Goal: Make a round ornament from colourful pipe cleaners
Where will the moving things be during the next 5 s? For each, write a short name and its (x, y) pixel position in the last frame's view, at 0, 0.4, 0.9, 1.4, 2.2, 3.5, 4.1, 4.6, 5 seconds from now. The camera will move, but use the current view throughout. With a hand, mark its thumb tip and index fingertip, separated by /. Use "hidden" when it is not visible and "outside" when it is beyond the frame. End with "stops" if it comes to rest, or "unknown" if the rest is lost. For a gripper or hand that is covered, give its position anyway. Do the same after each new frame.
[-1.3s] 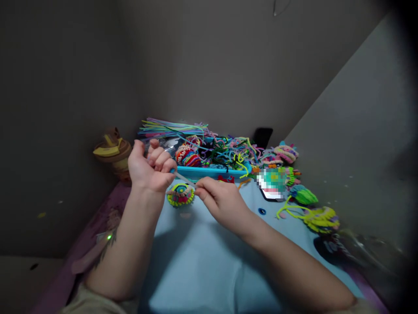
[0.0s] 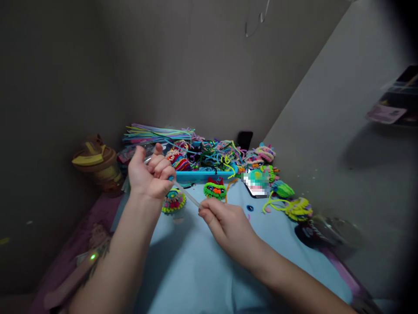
blue coiled pipe cleaner: (163, 173) (166, 167) (141, 163) (169, 169) (150, 165) (196, 170) (203, 206) (204, 208) (203, 204)
thin translucent white stick: (187, 194) (189, 185) (185, 193) (192, 190) (181, 188) hidden (196, 191) stops
left hand: (143, 146)/(158, 147) (148, 147)/(168, 151) (129, 139)/(145, 149) (148, 144)/(175, 149) (128, 140)/(157, 141) (203, 168)/(203, 164) (201, 207)/(203, 204) (205, 213)/(204, 207) (200, 210)/(202, 205)
right hand: (202, 210)/(199, 218) (202, 198)/(198, 192) (200, 203)/(194, 210) (198, 197)/(196, 203) (197, 201)/(194, 206) (207, 179)/(207, 184) (206, 208)/(203, 212) (207, 208)/(205, 209) (206, 202)/(204, 205)

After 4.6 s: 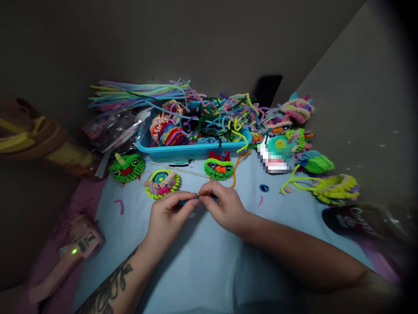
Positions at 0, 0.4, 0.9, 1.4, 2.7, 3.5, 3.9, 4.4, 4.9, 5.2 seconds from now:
blue coiled pipe cleaner: (197, 198) (196, 194) (193, 200) (191, 199) (194, 204) (189, 201) (187, 203) (199, 197) (193, 203) (200, 198)
left hand: (198, 205)/(197, 198) (191, 202)/(192, 197) (193, 204)/(194, 197) (192, 202)/(192, 196) (197, 204)/(198, 201) (191, 204)/(190, 199) (193, 205)/(191, 200) (187, 202)/(190, 198) stops
right hand: (201, 197)/(199, 198) (200, 192)/(199, 194) (198, 200)/(198, 203) (200, 202)/(194, 201) (201, 203)/(193, 205) (196, 202)/(197, 199) (199, 201)/(197, 202) (194, 202)/(193, 195) (198, 205)/(192, 207) (197, 201)/(193, 194)

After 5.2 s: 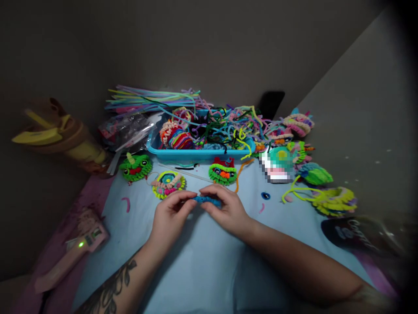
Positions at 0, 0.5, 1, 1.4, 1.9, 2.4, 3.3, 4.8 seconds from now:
blue coiled pipe cleaner: (206, 200) (206, 201) (201, 204) (204, 199) (199, 202) (203, 201) (193, 260) (199, 257)
left hand: (195, 201)/(197, 196) (197, 204)/(199, 199) (198, 205)/(199, 203) (196, 203)/(196, 196) (197, 203)/(199, 203) (197, 204)/(198, 199) (192, 266)/(192, 249) (193, 264)/(192, 250)
right hand: (203, 202)/(200, 195) (201, 203)/(201, 199) (202, 206)/(201, 207) (202, 202)/(200, 197) (203, 202)/(202, 205) (203, 206)/(201, 197) (201, 266)/(202, 248) (204, 266)/(201, 258)

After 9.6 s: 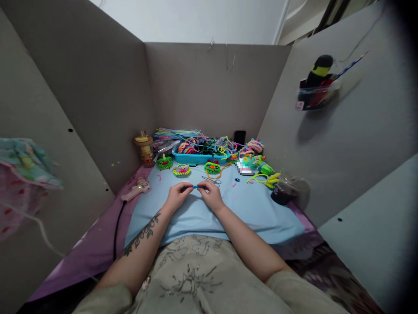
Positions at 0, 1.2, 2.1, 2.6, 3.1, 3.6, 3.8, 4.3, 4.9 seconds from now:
blue coiled pipe cleaner: (196, 187) (194, 186) (195, 187) (195, 187) (195, 186) (196, 189) (197, 183) (184, 170) (193, 165)
left hand: (192, 188)/(193, 186) (191, 188)/(193, 185) (192, 189)/(194, 187) (193, 189)/(194, 188) (192, 189)/(192, 186) (193, 191)/(193, 188) (187, 187)/(187, 181) (177, 166)/(174, 165) (179, 166)/(180, 163)
right hand: (199, 188)/(197, 187) (203, 186)/(200, 188) (198, 189)/(195, 187) (197, 189)/(195, 189) (197, 189)/(194, 186) (196, 190)/(194, 189) (198, 186)/(198, 186) (185, 173)/(185, 172) (192, 168)/(193, 168)

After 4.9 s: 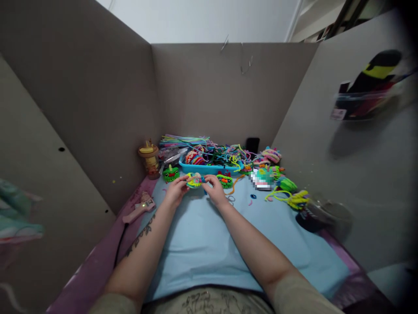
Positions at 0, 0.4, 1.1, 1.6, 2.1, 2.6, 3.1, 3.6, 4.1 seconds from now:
blue coiled pipe cleaner: (204, 181) (197, 194) (197, 194) (197, 195) (196, 195) stops
round yellow, pink and teal pipe cleaner ornament: (194, 181) (185, 183) (188, 185) (188, 186) (187, 184) (193, 191) (191, 189) stops
left hand: (189, 181)/(189, 176) (191, 192)/(185, 183) (196, 195)/(190, 184) (196, 196)/(193, 186) (194, 197)/(194, 185) (191, 192)/(189, 188) stops
right hand: (203, 184)/(204, 184) (199, 197)/(197, 196) (198, 196)/(197, 194) (198, 197)/(195, 196) stops

